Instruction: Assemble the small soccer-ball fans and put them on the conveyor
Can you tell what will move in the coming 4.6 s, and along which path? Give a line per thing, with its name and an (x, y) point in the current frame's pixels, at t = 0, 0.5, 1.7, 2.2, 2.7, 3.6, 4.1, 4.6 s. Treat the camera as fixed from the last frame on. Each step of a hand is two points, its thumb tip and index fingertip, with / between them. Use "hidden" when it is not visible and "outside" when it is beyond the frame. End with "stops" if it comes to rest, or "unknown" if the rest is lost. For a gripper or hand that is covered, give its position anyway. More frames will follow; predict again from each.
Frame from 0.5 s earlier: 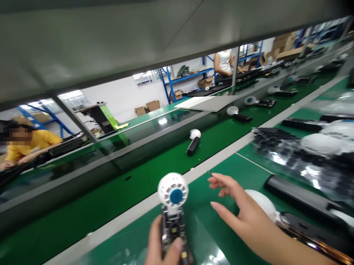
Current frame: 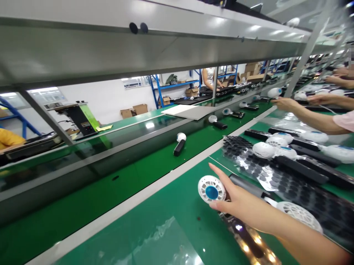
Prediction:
white handheld fan with black handle: (231, 219) (167, 225) (155, 210) (154, 208) (152, 211) (141, 172) (161, 151) (161, 151)
white handheld fan with black handle: (271, 201) (271, 201) (271, 201) (271, 201) (271, 201) (271, 201) (272, 207) (195, 203)
small black round sticker: (209, 163) (177, 164) (166, 223) (163, 223) (159, 224) hidden hidden hidden
right hand: (212, 201)/(211, 165) (167, 193)/(180, 169) (171, 224)/(166, 234) (171, 226)/(167, 238) (172, 232)/(159, 233) unknown

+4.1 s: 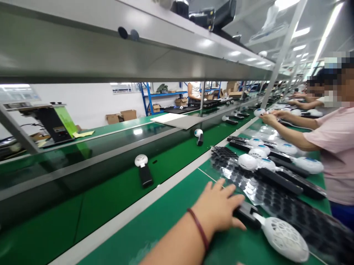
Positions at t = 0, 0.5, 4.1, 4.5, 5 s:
white handheld fan with black handle: (260, 222) (184, 224) (144, 167) stops
small black round sticker: hidden hidden (157, 227) (161, 203) (157, 211)
left hand: (237, 221)/(243, 196) (178, 214)/(188, 216) (163, 248)/(151, 232) unknown

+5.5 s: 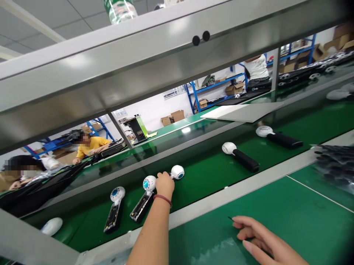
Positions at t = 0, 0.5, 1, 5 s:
white handheld fan with black handle: (171, 179) (231, 237) (239, 235) hidden
left hand: (173, 175)/(169, 172) (222, 227)/(222, 224) (226, 233)/(223, 226) unknown
right hand: (244, 237)/(231, 223) (249, 240)/(253, 251) (249, 253)/(247, 258) (209, 200)/(206, 178)

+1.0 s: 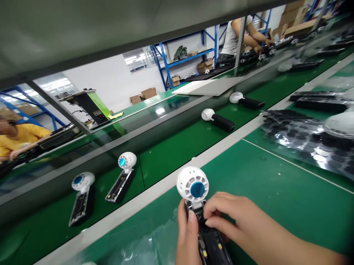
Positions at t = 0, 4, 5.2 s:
right hand: (210, 219)/(207, 226) (176, 176)/(173, 155) (214, 199)/(213, 199)

